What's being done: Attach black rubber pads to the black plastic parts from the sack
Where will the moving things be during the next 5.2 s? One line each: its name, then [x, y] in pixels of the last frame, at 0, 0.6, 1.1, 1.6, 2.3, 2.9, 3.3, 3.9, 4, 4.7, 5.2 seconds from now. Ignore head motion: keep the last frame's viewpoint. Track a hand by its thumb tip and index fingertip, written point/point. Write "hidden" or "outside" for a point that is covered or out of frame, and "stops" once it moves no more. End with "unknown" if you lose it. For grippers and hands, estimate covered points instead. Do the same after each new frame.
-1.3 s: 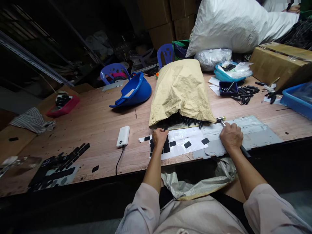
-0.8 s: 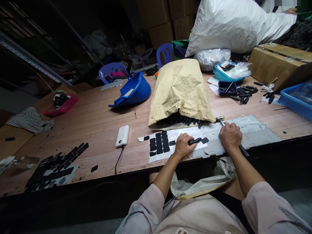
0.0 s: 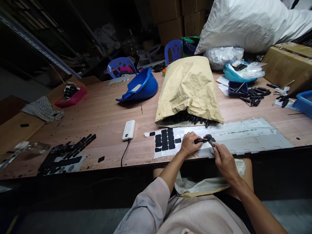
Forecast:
small hammer: [213, 145] [215, 144] [234, 132] [232, 128] [231, 128] [232, 127] [232, 128] [231, 128] [231, 128] [217, 142] [207, 146]
left hand: [201, 143]/[202, 139] [201, 142]/[202, 139] [201, 143]/[202, 140] [200, 143]/[201, 140] [198, 178]/[199, 171] [172, 119]/[171, 120] [177, 124]/[179, 119] [199, 141]/[204, 132] [200, 141]/[203, 134] [199, 142]/[200, 140] [200, 142]/[201, 140]
right hand: [214, 148]/[210, 143] [216, 148]/[212, 141] [235, 135]/[234, 132] [233, 130]/[234, 128] [233, 130]/[233, 128] [232, 130]/[233, 129] [232, 130]/[233, 129] [232, 130]/[233, 129] [231, 131]/[233, 129] [219, 145]/[215, 141] [209, 148]/[205, 144]

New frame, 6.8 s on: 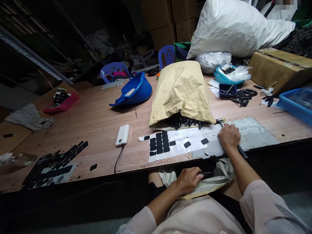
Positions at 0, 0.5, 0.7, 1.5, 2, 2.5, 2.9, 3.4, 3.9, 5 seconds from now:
small hammer: [223, 126] [223, 127] [223, 127] [223, 127] [222, 127] [223, 127] [222, 127] [222, 127] [225, 126] [204, 145]
left hand: [202, 177]/[201, 175] [201, 175]/[203, 174] [200, 141]/[202, 139] [203, 119]/[195, 124] [204, 113]/[208, 109] [208, 122]/[207, 121] [203, 126]/[202, 124] [200, 140]/[195, 140] [194, 145]/[194, 143] [195, 144]/[195, 142]
right hand: [224, 127]/[224, 127] [224, 127]/[224, 127] [223, 127]/[224, 127] [222, 129]/[223, 128] [222, 129]/[223, 128] [222, 129]/[223, 128] [222, 129]/[223, 128] [222, 128]/[223, 127] [225, 127]/[225, 126] [205, 148]/[202, 142]

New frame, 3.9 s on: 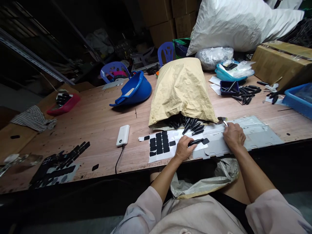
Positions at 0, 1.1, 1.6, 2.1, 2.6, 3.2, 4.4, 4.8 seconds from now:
small hammer: [227, 125] [204, 145] [227, 129] [227, 129] [227, 128] [227, 128] [228, 129] [204, 145]
black plastic part: [195, 142] [194, 142] [197, 141] [196, 142] [194, 172] hidden hidden hidden
black plastic part: hidden hidden hidden hidden hidden [185, 130] [195, 140] [194, 140]
left hand: [195, 145]/[194, 142] [195, 144]/[196, 142] [195, 145]/[195, 142] [196, 145]/[195, 143] [194, 176]/[194, 173] [186, 132]/[187, 130] [196, 143]/[196, 139] [196, 142]/[196, 139]
right hand: [226, 127]/[227, 125] [205, 148]/[202, 142] [228, 131]/[228, 129] [227, 131]/[229, 128] [227, 131]/[228, 128] [226, 132]/[228, 129] [227, 131]/[226, 127] [204, 147]/[200, 142]

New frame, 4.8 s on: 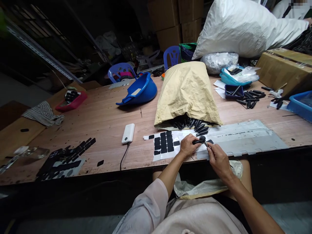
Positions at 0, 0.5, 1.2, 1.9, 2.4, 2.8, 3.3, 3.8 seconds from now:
small hammer: [208, 146] [209, 146] [228, 129] stops
black plastic part: [198, 141] [199, 141] [199, 141] [209, 176] hidden hidden hidden hidden
black plastic part: hidden hidden hidden hidden hidden [200, 129] [198, 142] [198, 143]
left hand: [200, 143]/[199, 140] [200, 143]/[200, 141] [199, 143]/[199, 141] [210, 178]/[210, 175] [205, 180]/[208, 177] [203, 136]/[203, 132] [198, 144]/[197, 141] [198, 146]/[198, 142]
right hand: [208, 148]/[204, 143] [210, 148]/[206, 143] [229, 131]/[229, 129] stops

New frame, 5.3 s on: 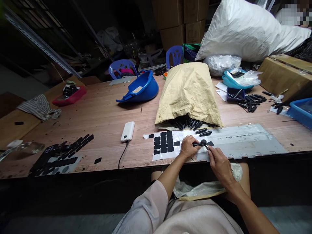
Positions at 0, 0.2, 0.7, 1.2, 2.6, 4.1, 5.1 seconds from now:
small hammer: [208, 150] [218, 143] [228, 131] [229, 132] [227, 131] [209, 148] [232, 131]
black plastic part: [199, 144] [199, 144] [200, 144] [208, 175] hidden hidden hidden
black plastic part: [206, 134] [206, 134] [206, 134] [206, 134] [201, 143] [198, 144] [199, 145]
left hand: [199, 146]/[199, 145] [199, 147]/[199, 145] [200, 147]/[199, 145] [209, 178]/[210, 175] [201, 145]/[200, 142] [200, 146]/[200, 144] [202, 149]/[201, 147]
right hand: [210, 151]/[207, 146] [218, 146]/[216, 141] [229, 133]/[229, 131] [228, 133]/[229, 131] [228, 133]/[229, 131] [209, 150]/[206, 144] [232, 134]/[233, 131]

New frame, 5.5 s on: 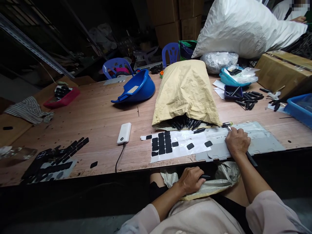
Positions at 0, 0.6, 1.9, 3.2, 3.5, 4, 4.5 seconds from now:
small hammer: [230, 130] [229, 130] [210, 144] [230, 134] [229, 130] stops
black plastic part: [199, 131] [199, 131] [197, 144] [198, 144] [198, 144] [199, 177] hidden
left hand: [204, 181]/[203, 177] [208, 155]/[208, 152] [199, 146]/[198, 144] [198, 146]/[198, 143] [198, 146]/[197, 143] [200, 181]/[200, 179] [201, 181]/[203, 177]
right hand: [230, 132]/[232, 129] [230, 132]/[231, 129] [212, 147]/[208, 142] [231, 136]/[230, 133] [229, 133]/[230, 129] stops

